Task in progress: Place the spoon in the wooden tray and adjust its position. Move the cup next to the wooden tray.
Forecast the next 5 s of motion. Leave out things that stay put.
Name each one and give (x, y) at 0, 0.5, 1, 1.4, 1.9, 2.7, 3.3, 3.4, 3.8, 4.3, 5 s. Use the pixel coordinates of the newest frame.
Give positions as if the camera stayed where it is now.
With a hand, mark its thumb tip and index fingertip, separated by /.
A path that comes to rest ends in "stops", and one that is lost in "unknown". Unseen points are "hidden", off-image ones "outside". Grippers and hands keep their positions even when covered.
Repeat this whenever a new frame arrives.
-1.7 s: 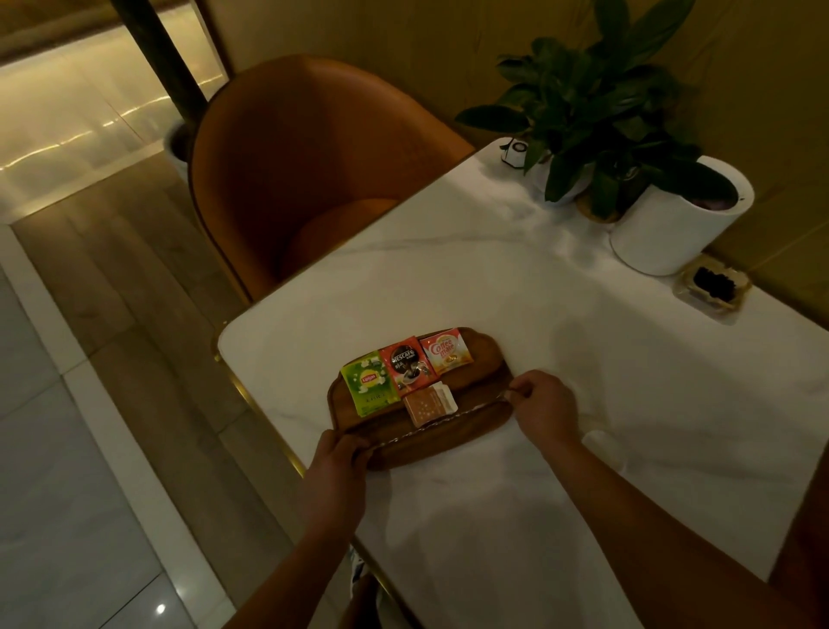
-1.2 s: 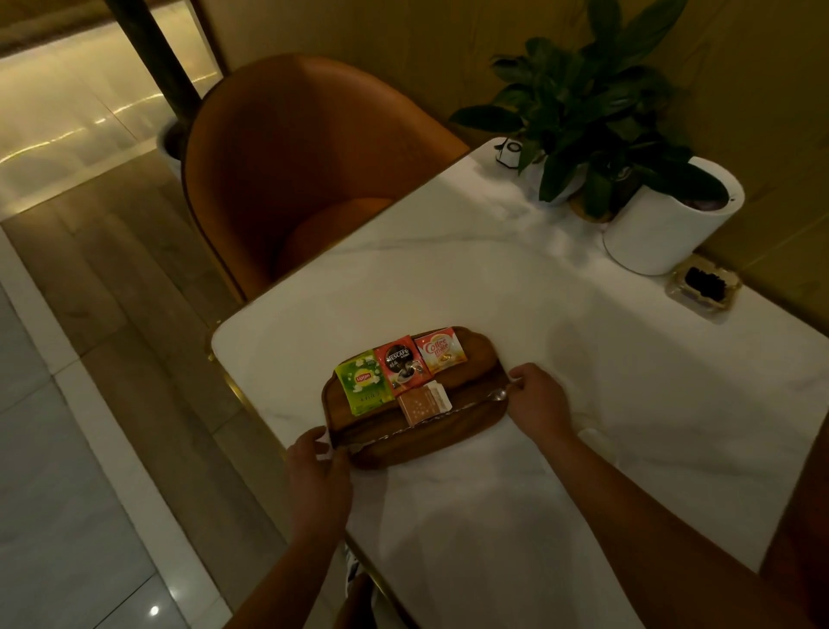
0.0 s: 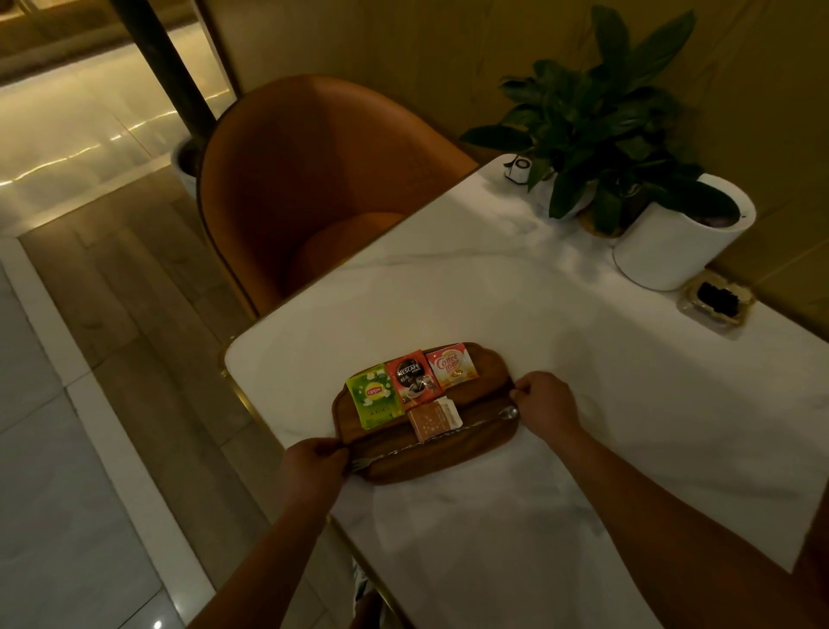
long metal spoon: (434, 438) (426, 409) (466, 375) (497, 352) (515, 323) (552, 307) (554, 306) (555, 306) (555, 306) (556, 298) (556, 298)
wooden tray with sachets: (426, 412) (424, 381) (469, 349) (504, 328) (526, 304) (566, 291) stops
left hand: (340, 457)/(352, 453) (327, 401)/(336, 393) (370, 341)/(380, 332) (406, 311)/(418, 306) (451, 271)/(459, 275) (501, 253)/(503, 251) (505, 251)/(505, 248) (505, 251)/(505, 248) (505, 249)/(503, 248) (464, 334)/(465, 323) (465, 391)/(474, 363)
right hand: (515, 391)/(517, 387) (522, 383)/(524, 381) (582, 376)/(578, 378) (609, 365)/(603, 367) (602, 367)/(593, 369) (629, 350)/(620, 351) (631, 347)/(623, 350) (632, 346)/(625, 349) (632, 344)/(625, 349) (670, 413)/(667, 410) (600, 510)/(607, 519)

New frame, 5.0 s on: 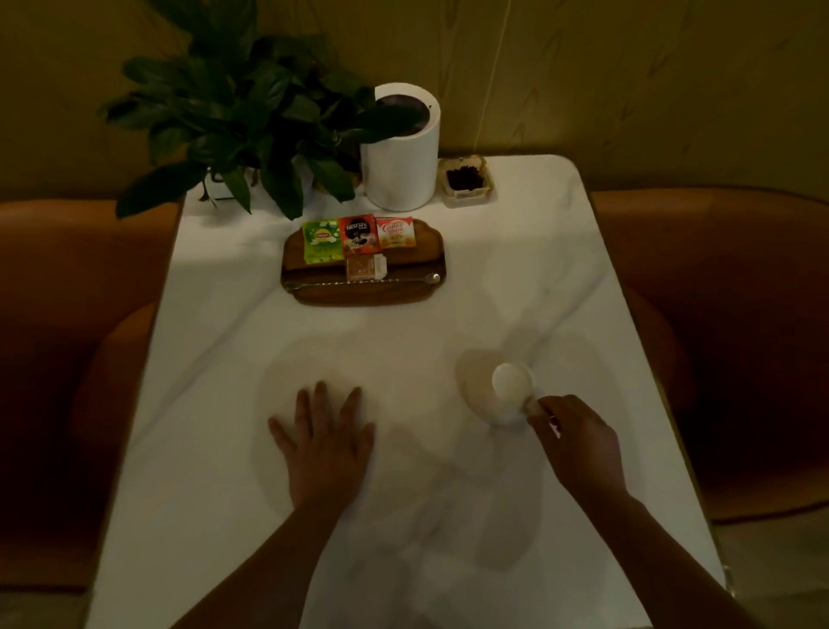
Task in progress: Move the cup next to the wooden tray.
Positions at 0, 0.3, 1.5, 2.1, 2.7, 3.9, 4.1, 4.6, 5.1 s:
white ceramic cup: (503, 390) (502, 379) (514, 369) (510, 359) (509, 273) (476, 247) stops
left hand: (368, 429)/(352, 397) (368, 429)/(352, 394) (369, 429)/(352, 394) (399, 384)/(388, 351) stops
right hand: (530, 417)/(539, 418) (542, 399)/(539, 412) (544, 405)/(527, 410) (511, 399)/(514, 411) (514, 305)/(514, 322) (476, 273)/(477, 291) (475, 271)/(476, 290) (474, 272)/(476, 285) (467, 279)/(481, 280)

